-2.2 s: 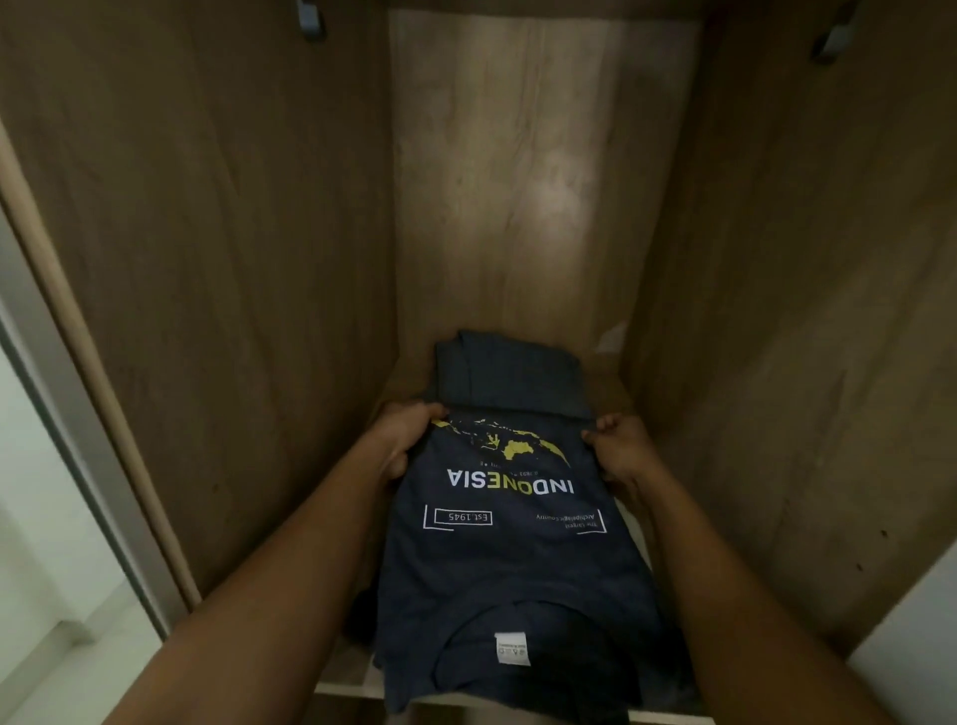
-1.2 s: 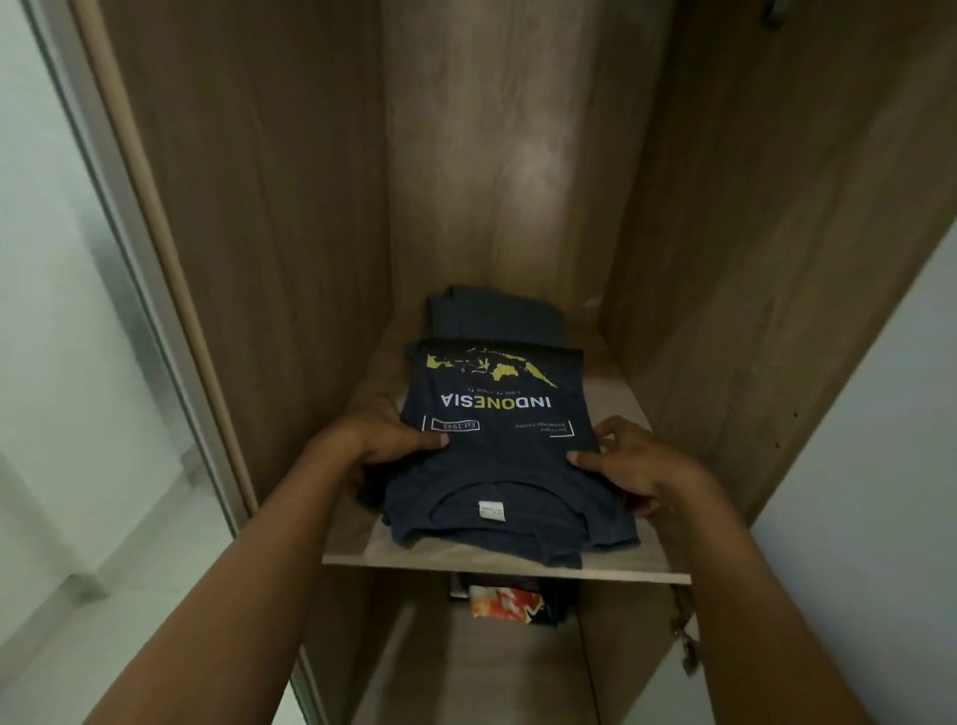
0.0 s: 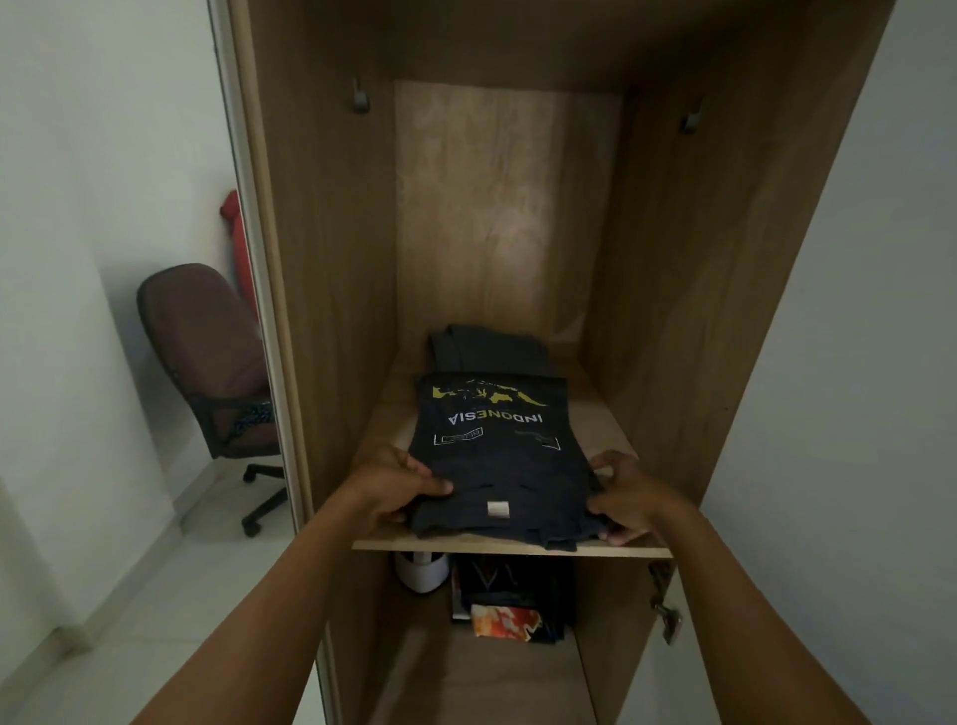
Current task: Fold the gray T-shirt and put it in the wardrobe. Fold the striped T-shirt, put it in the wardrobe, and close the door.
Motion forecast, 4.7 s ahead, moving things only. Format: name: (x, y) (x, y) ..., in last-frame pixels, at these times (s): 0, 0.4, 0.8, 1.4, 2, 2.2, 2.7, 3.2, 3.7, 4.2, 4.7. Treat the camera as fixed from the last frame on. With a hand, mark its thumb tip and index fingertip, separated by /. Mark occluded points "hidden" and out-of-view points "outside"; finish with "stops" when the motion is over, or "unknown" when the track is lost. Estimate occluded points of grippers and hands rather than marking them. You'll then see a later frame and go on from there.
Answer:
gray Indonesia T-shirt: (496, 456) (495, 457) (496, 457) (495, 461) (496, 441) (498, 446) (493, 450) (508, 472) (508, 472) hidden hidden
left hand: (449, 482)/(430, 477) (425, 487)/(417, 463) (439, 441)/(427, 439) (447, 391)/(449, 367) (487, 456)/(476, 418) (496, 484)/(475, 438) (486, 478)/(471, 446) (430, 550)/(414, 512) unknown
right hand: (584, 497)/(586, 464) (587, 503)/(588, 481) (560, 450)/(574, 449) (546, 392)/(543, 373) (519, 455)/(529, 432) (521, 477)/(537, 445) (516, 474)/(535, 450) (448, 534)/(442, 501) unknown

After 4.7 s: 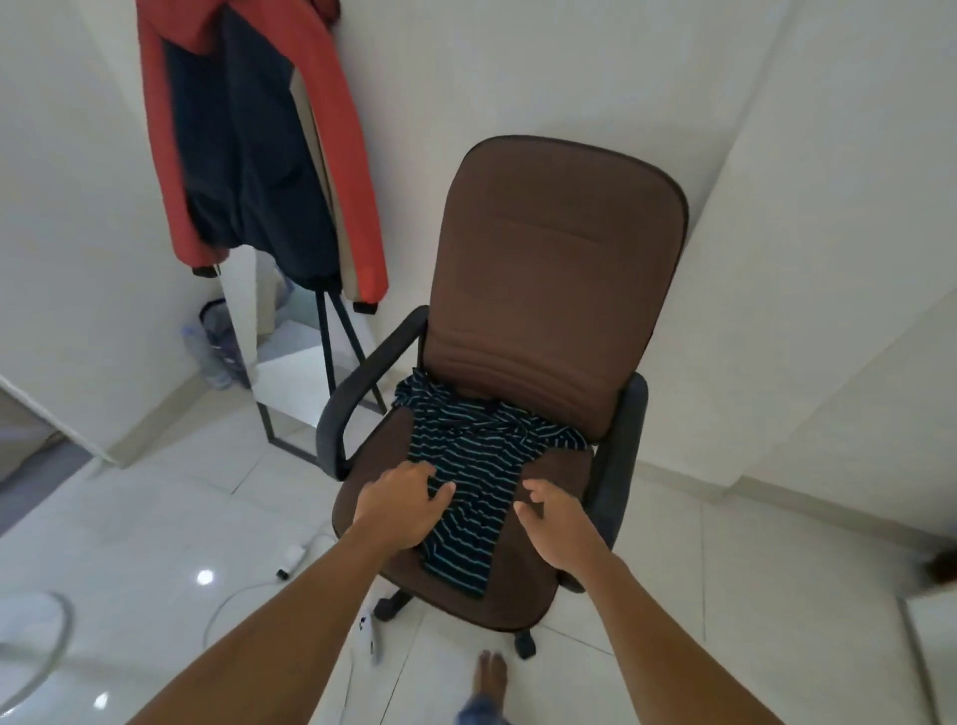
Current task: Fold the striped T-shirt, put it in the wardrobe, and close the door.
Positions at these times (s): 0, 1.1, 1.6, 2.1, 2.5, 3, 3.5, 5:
black and teal striped T-shirt: (471, 471) (465, 476) (462, 477) (468, 436) (460, 390) (454, 232) (500, 70) outside
left hand: (456, 480)/(436, 477) (449, 403)/(448, 383) (447, 397)/(443, 391) (447, 369)/(441, 362) (441, 317)/(426, 304) (417, 110)/(441, 109) outside outside
right hand: (516, 501)/(522, 480) (494, 416)/(502, 409) (499, 420)/(505, 417) (515, 368)/(519, 369) (536, 312)/(543, 309) (635, 144)/(607, 159) outside outside

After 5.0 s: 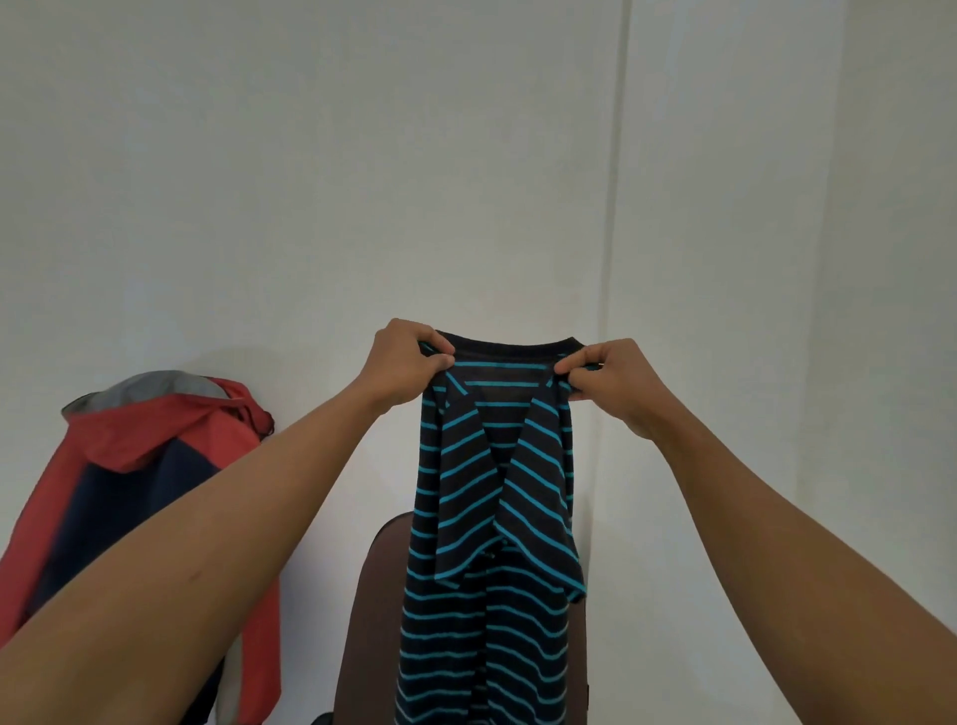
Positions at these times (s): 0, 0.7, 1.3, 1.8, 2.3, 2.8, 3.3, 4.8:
black and teal striped T-shirt: (490, 538) (468, 677) outside outside outside outside outside outside
left hand: (450, 354)/(452, 351) (453, 543)/(449, 511) (452, 694)/(438, 677) outside outside outside outside outside
right hand: (569, 376)/(555, 374) (535, 548)/(538, 524) (507, 711)/(507, 702) outside outside outside outside outside

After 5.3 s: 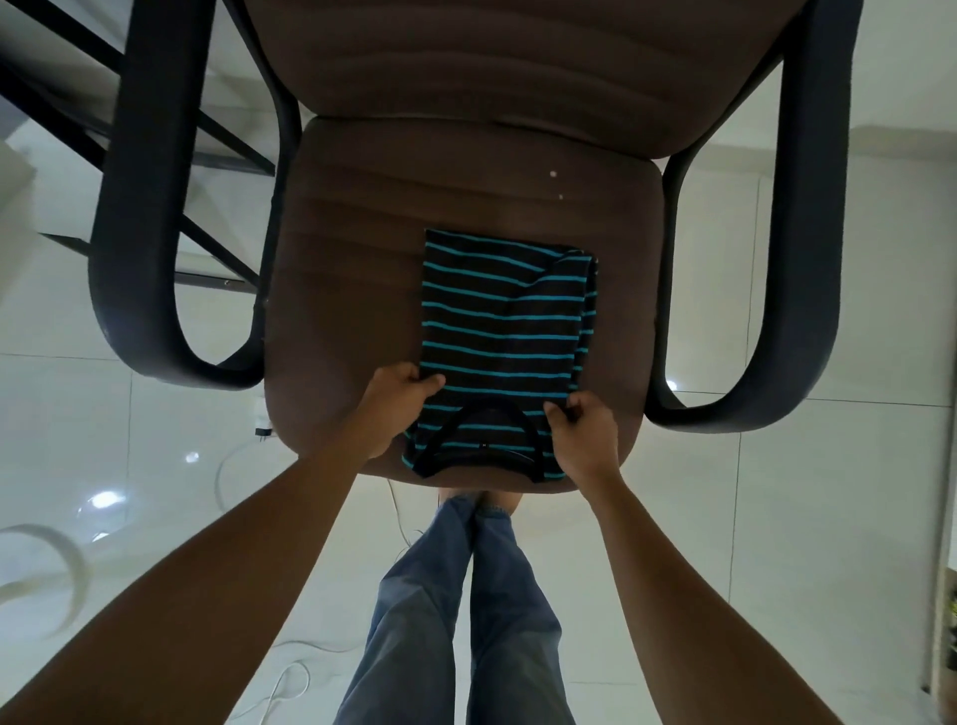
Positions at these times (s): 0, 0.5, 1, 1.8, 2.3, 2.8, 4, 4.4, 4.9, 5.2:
black and teal striped T-shirt: (498, 356) (500, 360) (503, 359) (541, 369) outside hidden hidden hidden hidden hidden
left hand: (439, 377)/(433, 385) (450, 384)/(425, 383) (446, 330)/(438, 308) (493, 339)/(506, 285) unknown
right hand: (550, 402)/(557, 409) (572, 402)/(572, 416) (586, 322)/(611, 306) (617, 350)/(622, 297) unknown

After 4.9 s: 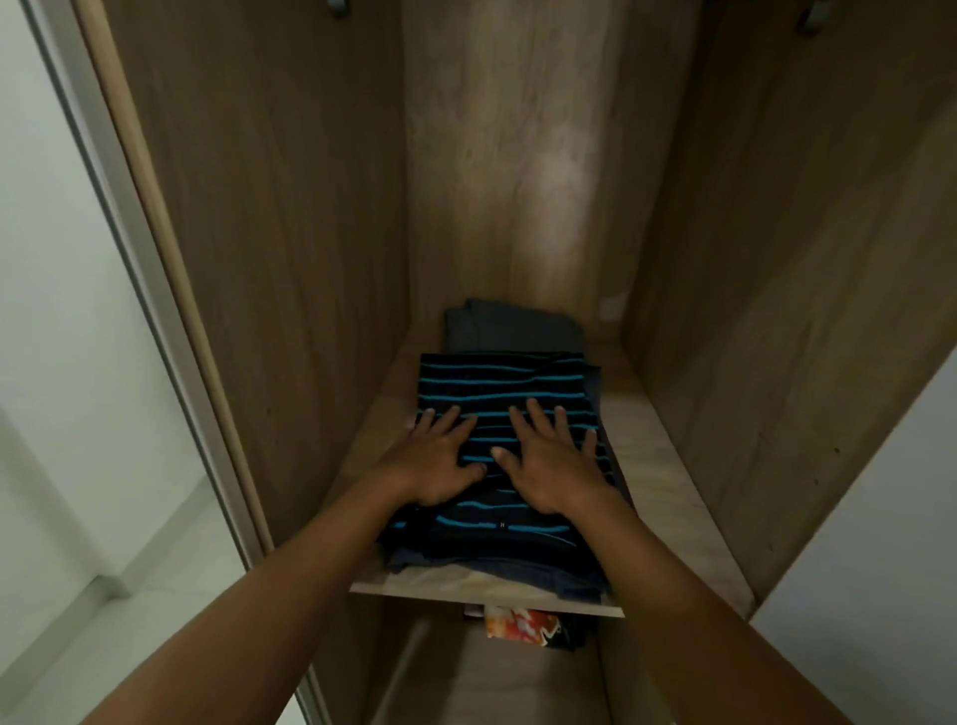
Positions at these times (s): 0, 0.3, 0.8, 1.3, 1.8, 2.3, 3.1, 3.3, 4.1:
black and teal striped T-shirt: (501, 456) (502, 455) (504, 461) (502, 494) (502, 494) (502, 494) hidden hidden hidden
white wardrobe door: (882, 583) (882, 583) (882, 583) (882, 583) (882, 583) hidden hidden outside (684, 117)
left hand: (489, 465)/(474, 410) (491, 482)/(466, 416) (501, 471)/(480, 428) (537, 577)/(506, 472) unknown
right hand: (490, 444)/(510, 402) (515, 447)/(570, 421) (532, 465)/(564, 431) (656, 568)/(677, 485) unknown

